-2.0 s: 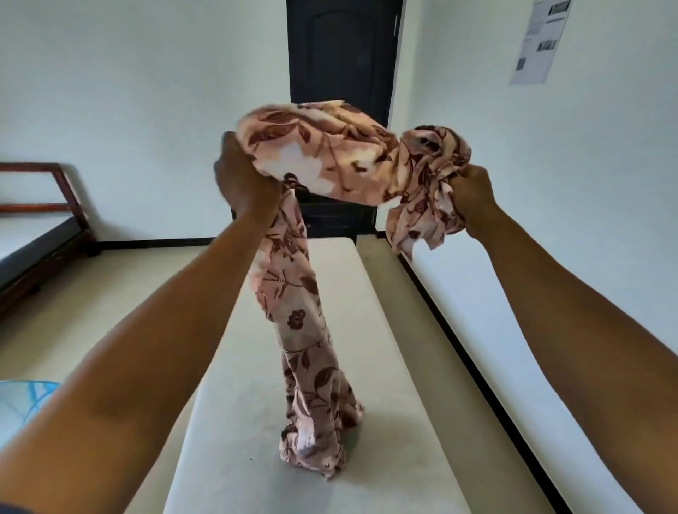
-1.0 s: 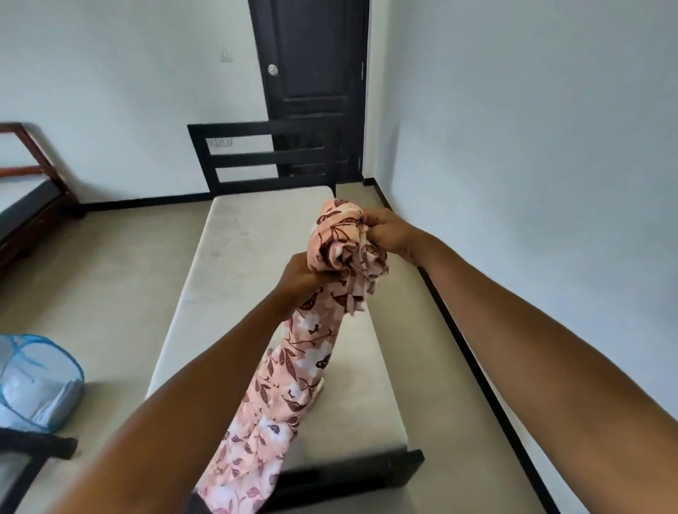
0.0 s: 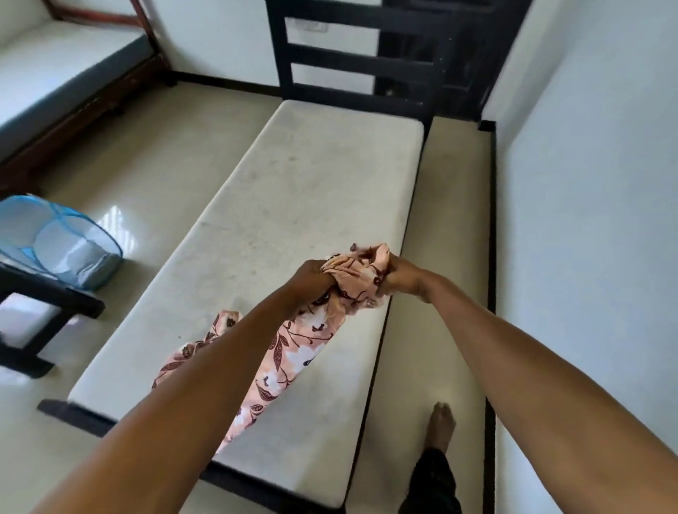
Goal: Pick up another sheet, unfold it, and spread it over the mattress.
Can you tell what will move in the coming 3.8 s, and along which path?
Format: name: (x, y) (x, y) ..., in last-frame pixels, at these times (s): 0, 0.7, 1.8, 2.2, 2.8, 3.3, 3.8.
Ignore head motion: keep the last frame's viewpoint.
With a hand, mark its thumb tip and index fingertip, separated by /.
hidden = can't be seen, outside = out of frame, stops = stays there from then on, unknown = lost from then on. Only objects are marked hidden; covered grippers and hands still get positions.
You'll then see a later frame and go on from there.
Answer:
pink floral bed sheet: (270, 376) (281, 262) (311, 212) (314, 205) (320, 199) (325, 255) (336, 244)
left hand: (336, 278)/(343, 284) (403, 165)/(391, 165) (346, 114)/(341, 118) (353, 129)/(340, 131) (337, 232)/(336, 246) (264, 314)/(260, 318) (312, 271)/(308, 293)
right hand: (375, 295)/(356, 258) (412, 119)/(401, 109) (363, 81)/(360, 78) (364, 118)/(358, 112) (340, 177)/(337, 181) (262, 268)/(255, 270) (290, 281)/(263, 275)

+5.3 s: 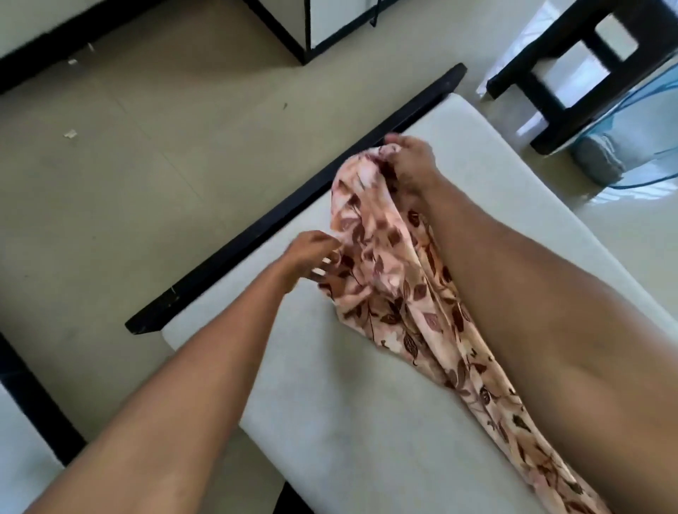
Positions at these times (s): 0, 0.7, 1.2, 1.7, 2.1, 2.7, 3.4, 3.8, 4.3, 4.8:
pink floral bed sheet: (450, 350) (462, 360) (565, 439) (565, 439) (565, 439) (565, 439) (565, 439) (565, 439) outside outside
left hand: (340, 241)/(335, 250) (289, 207)/(282, 206) (397, 386)/(396, 362) outside outside outside outside outside outside outside
right hand: (386, 155)/(381, 145) (467, 304)/(462, 294) (484, 427)/(484, 413) outside outside outside outside outside outside outside

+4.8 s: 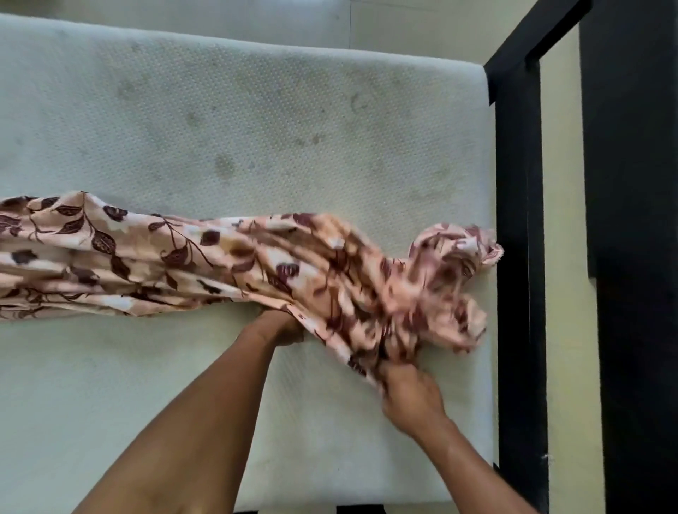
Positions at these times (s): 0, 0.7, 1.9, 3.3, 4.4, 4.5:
pink floral bed sheet: (191, 260) (191, 279) (118, 301) (200, 201) (248, 215) (241, 212)
left hand: (299, 333)/(303, 312) (295, 321)/(284, 328) (272, 255)/(258, 258) (303, 311)/(299, 293) (274, 344)/(269, 339) (272, 359)/(271, 370)
right hand: (389, 383)/(382, 373) (366, 373)/(370, 356) (447, 250)/(435, 226) (369, 284)/(386, 253) unknown

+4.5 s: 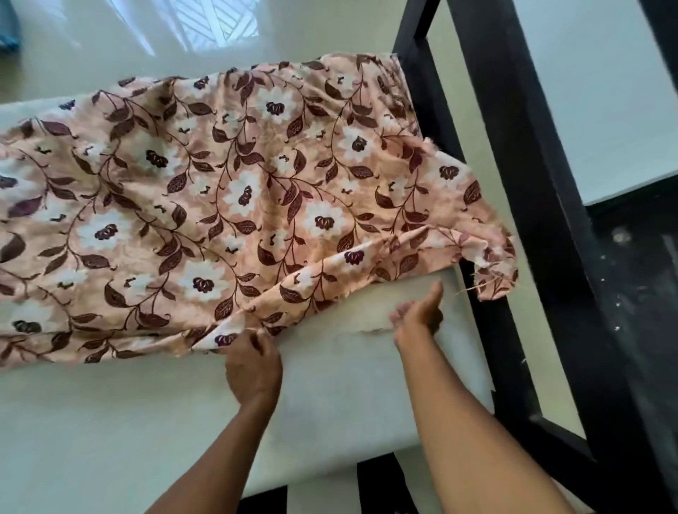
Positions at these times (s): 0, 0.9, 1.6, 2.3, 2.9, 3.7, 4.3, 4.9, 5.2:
pink floral bed sheet: (201, 212) (219, 222) (247, 231) (305, 294) (287, 274) (200, 263) (151, 273) (147, 301) (150, 326)
left hand: (258, 334)/(259, 343) (282, 399)/(288, 383) (305, 386)/(323, 364) outside (356, 415)/(373, 415) (216, 454)/(225, 431) (122, 383)/(132, 372) outside outside
right hand: (438, 277)/(416, 301) (380, 331)/(389, 305) (435, 344)/(433, 349) (512, 477)/(522, 500) (483, 428)/(473, 436) (272, 428)/(268, 426) (179, 467)/(181, 463) (198, 432)/(205, 417) (175, 502)/(182, 484)

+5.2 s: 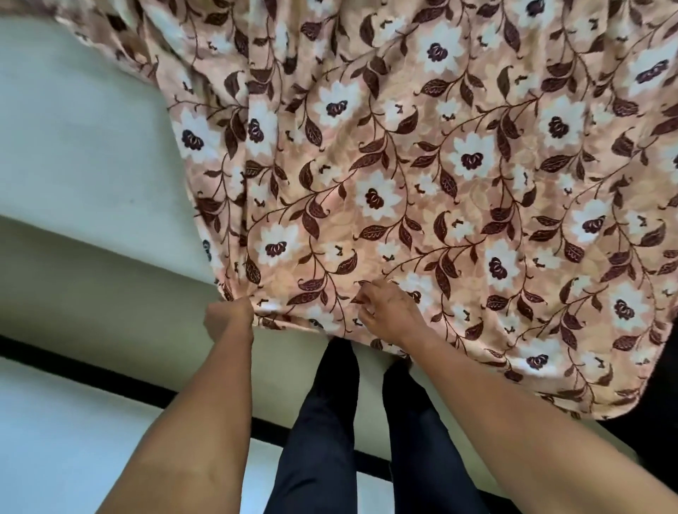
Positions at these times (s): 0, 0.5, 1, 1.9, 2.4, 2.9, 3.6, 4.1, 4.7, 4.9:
pink floral bed sheet: (381, 159) (384, 107) (329, 71) (238, 57) (262, 109) (263, 103) (164, 54) (183, 80) (61, 32) (74, 37)
left hand: (250, 296)/(241, 308) (189, 268)/(181, 278) (153, 109)/(158, 128) outside (71, 228)/(74, 230) (60, 252)/(45, 262) outside outside outside outside
right hand: (361, 309)/(363, 301) (339, 225)/(339, 210) (234, 151)/(245, 122) (233, 148)/(249, 130) (192, 231)/(194, 228) (209, 195)/(211, 186) (18, 122)/(31, 107) outside/(9, 62) outside outside

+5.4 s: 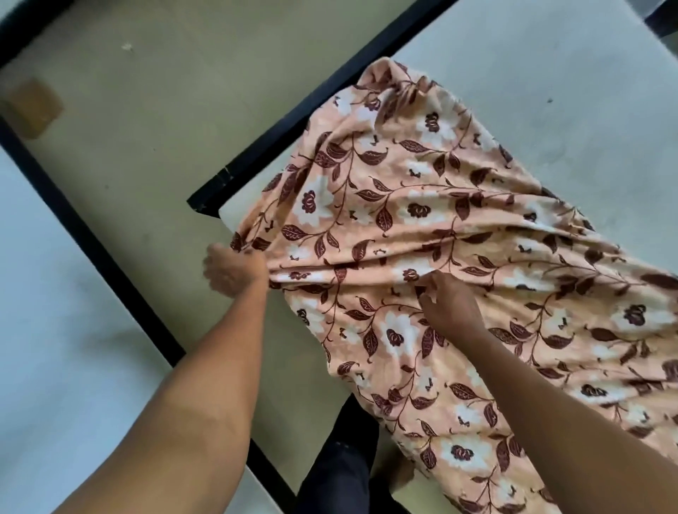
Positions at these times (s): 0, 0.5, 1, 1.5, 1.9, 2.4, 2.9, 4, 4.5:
pink floral bed sheet: (530, 329) (517, 332) (535, 346) (580, 383) (594, 407) (594, 407) (594, 407) (497, 343) (491, 365)
left hand: (249, 250)/(221, 252) (183, 234)/(182, 227) (307, 299)/(298, 311) (281, 356)/(272, 359) (284, 348)/(282, 342) (183, 244)/(208, 231) (287, 79)/(298, 86) (388, 138)/(390, 133) (376, 171)/(375, 175)
right hand: (425, 297)/(424, 285) (390, 266)/(389, 255) (392, 308)/(390, 298) (422, 346)/(420, 333) (394, 377)/(396, 340) (315, 278)/(335, 239) (362, 203)/(387, 195) (385, 159)/(393, 172) (350, 247)/(352, 253)

